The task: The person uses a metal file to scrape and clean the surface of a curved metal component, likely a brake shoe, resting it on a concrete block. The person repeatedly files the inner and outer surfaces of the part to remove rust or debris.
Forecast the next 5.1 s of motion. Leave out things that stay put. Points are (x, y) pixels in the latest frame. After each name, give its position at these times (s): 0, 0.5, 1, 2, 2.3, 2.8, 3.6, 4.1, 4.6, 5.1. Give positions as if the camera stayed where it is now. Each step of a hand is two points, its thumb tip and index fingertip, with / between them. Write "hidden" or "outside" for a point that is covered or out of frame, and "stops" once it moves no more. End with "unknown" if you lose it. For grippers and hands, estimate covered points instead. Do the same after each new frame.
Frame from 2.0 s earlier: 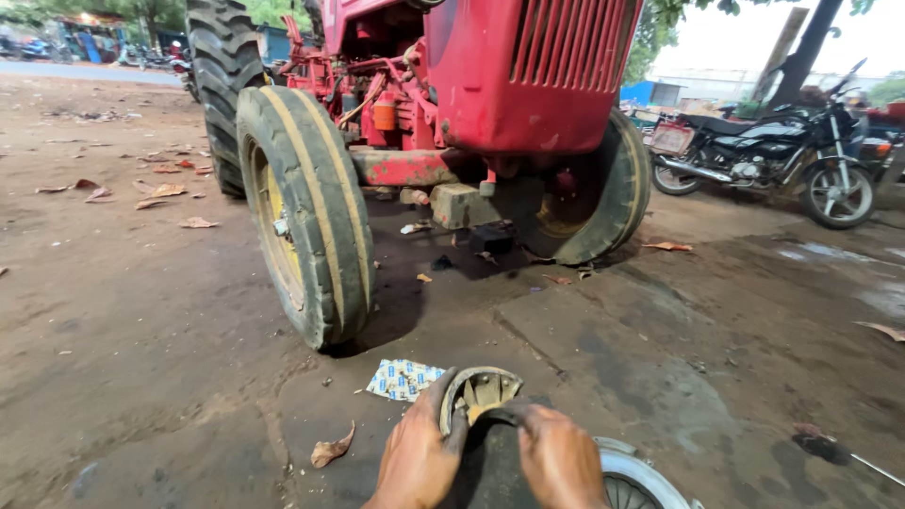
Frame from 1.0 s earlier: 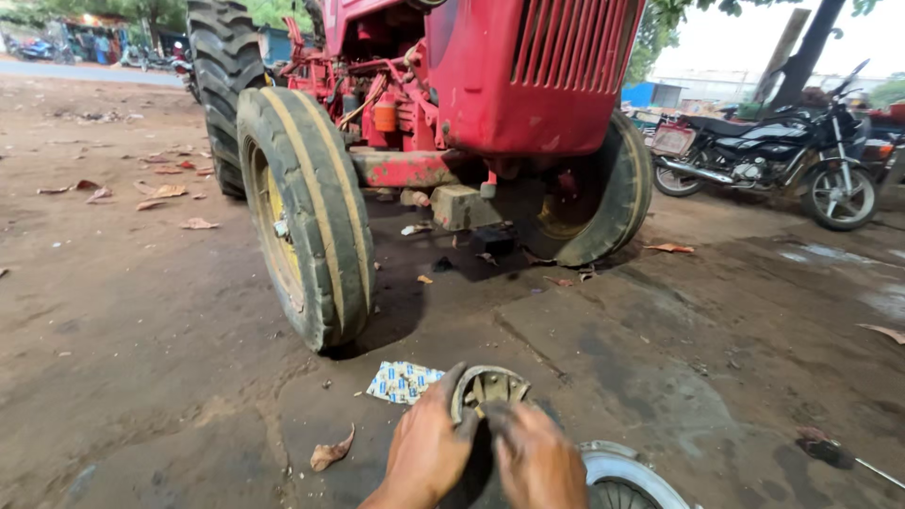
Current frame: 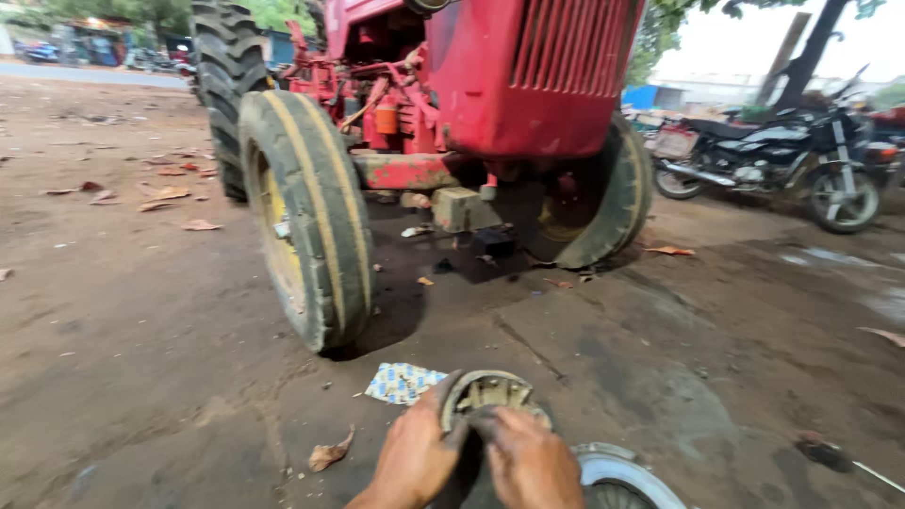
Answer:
curved metal brake shoe: (484, 390) (490, 394) (490, 392) (483, 391) (477, 390) (486, 390) (493, 393) (494, 397) (503, 405) (512, 396)
left hand: (464, 421)/(454, 370) (465, 425)/(456, 374) (466, 425)/(456, 376) (460, 421)/(448, 375) (458, 420)/(446, 377) (466, 422)/(456, 375) (475, 432)/(462, 372) (482, 432)/(469, 377) (485, 437)/(473, 392) (487, 417)/(478, 402)
right hand: (494, 447)/(480, 415) (495, 453)/(480, 430) (499, 456)/(484, 432) (494, 453)/(476, 421) (511, 434)/(499, 414) (525, 434)/(522, 407) (524, 436)/(520, 414) (522, 439)/(516, 417) (528, 444)/(515, 426) (533, 459)/(529, 440)

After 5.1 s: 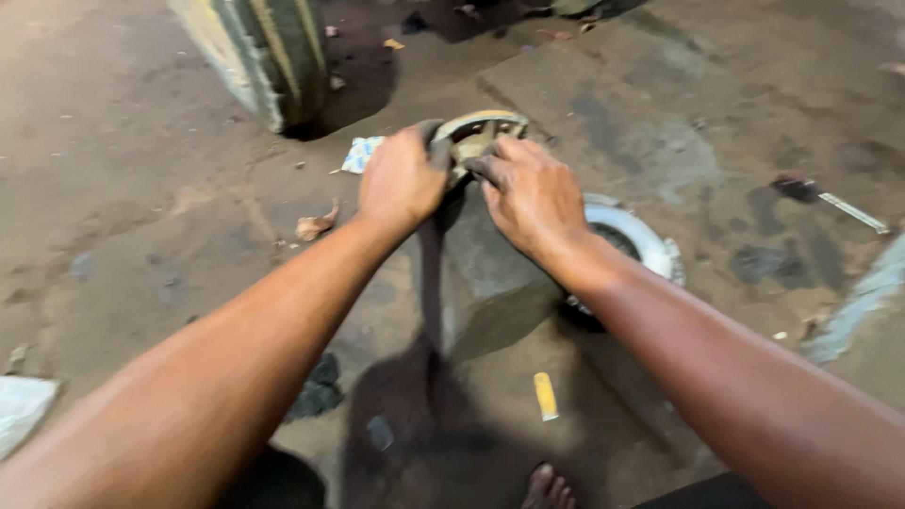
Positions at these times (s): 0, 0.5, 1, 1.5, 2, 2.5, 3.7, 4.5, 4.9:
right hand: (496, 192)/(491, 175) (498, 189)/(490, 169) (492, 201)/(483, 181) (488, 199)/(487, 182) (509, 185)/(500, 169) (495, 184)/(485, 165) (481, 188)/(476, 172) (476, 187)/(475, 162) (475, 198)/(474, 173)

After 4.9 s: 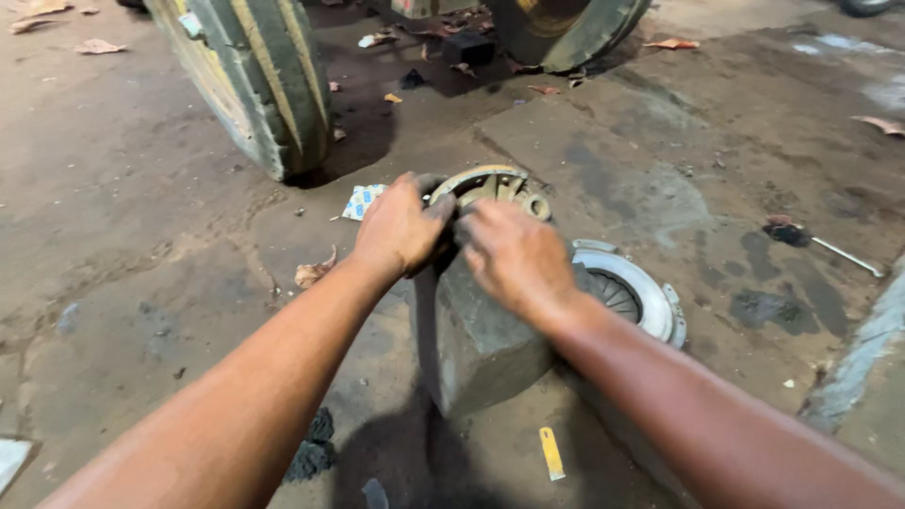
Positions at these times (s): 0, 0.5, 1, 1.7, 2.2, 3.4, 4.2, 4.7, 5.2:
right hand: (476, 246)/(476, 222) (493, 225)/(482, 207) (474, 259)/(469, 240) (492, 238)/(482, 216) (493, 264)/(476, 241) (485, 264)/(475, 239) (511, 223)/(502, 205) (472, 257)/(472, 232) (493, 240)/(489, 220)

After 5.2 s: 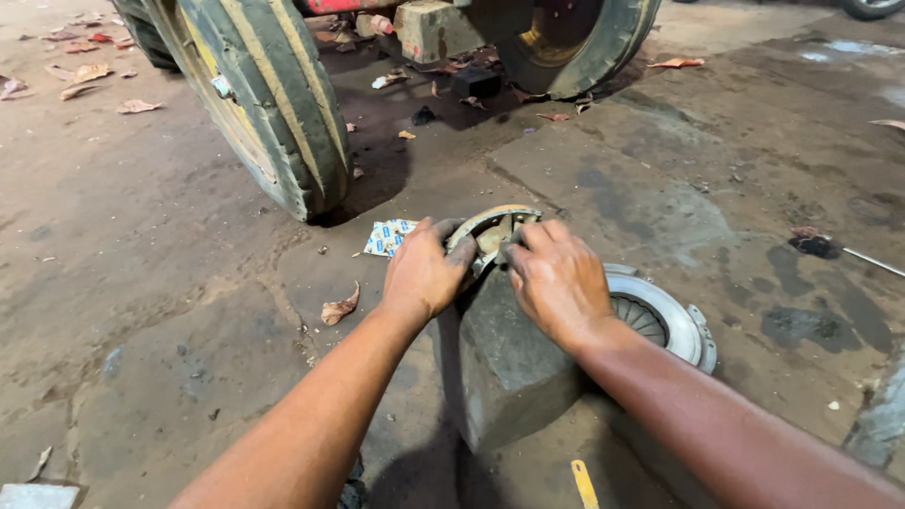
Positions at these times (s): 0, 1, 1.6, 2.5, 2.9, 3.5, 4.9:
small flat grey abrasive file piece: hidden hidden hidden (560, 249) (542, 236) (529, 245) (564, 259)
right hand: (514, 274)/(509, 254) (514, 289)/(506, 271) (492, 298)/(487, 277) (559, 255)/(558, 246) (546, 244)/(563, 234) (526, 261)/(542, 259) (563, 249)/(568, 251)

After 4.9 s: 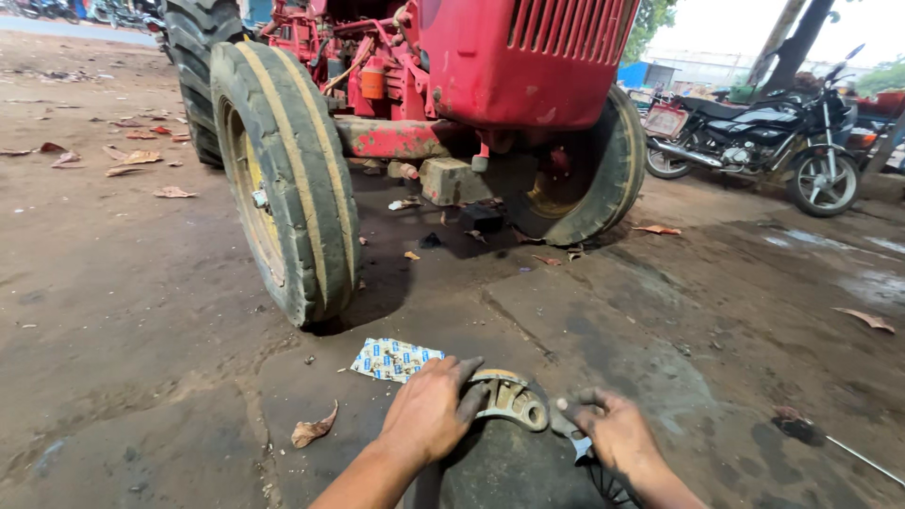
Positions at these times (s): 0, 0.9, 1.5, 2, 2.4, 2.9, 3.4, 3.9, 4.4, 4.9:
small flat grey abrasive file piece: (563, 420) (536, 436) (557, 422) (539, 411) (566, 414) (537, 414) (537, 410) (544, 423) (530, 421) (527, 418)
right hand: (563, 409)/(566, 411) (540, 427)/(550, 429) (552, 418)/(558, 411) (541, 401)/(544, 406) (571, 392)/(568, 398) (533, 403)/(537, 401) (536, 400)/(534, 392) (546, 416)/(543, 406) (527, 412)/(536, 414) (530, 409)/(547, 408)

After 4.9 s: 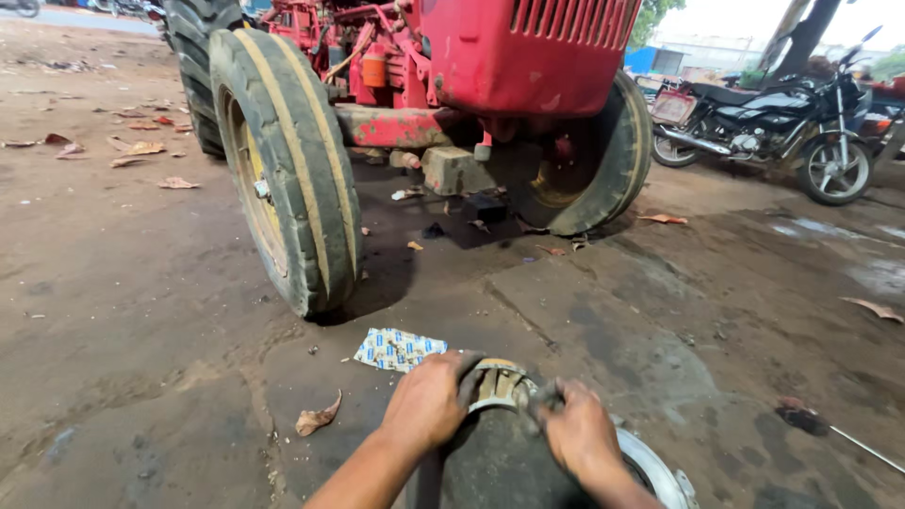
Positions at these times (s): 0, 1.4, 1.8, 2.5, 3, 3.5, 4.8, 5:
curved metal brake shoe: (498, 385) (504, 392) (502, 392) (493, 389) (497, 389) (498, 386) (498, 365) (513, 372)
small flat grey abrasive file piece: (527, 411) (541, 429) (546, 430) (532, 419) (545, 419) (541, 406) (538, 381) (559, 371)
left hand: (474, 382)/(479, 362) (477, 381)/(483, 366) (472, 384)/(477, 364) (470, 382)/(476, 363) (469, 378)/(475, 362) (472, 380)/(477, 364) (467, 360)/(471, 341) (483, 366)/(481, 343)
right hand: (531, 403)/(548, 402) (535, 422)/(544, 422) (538, 420)/(550, 417) (538, 417)/(551, 410) (546, 418)/(551, 414) (546, 408)/(549, 402) (546, 385)/(548, 382) (557, 372)/(570, 355)

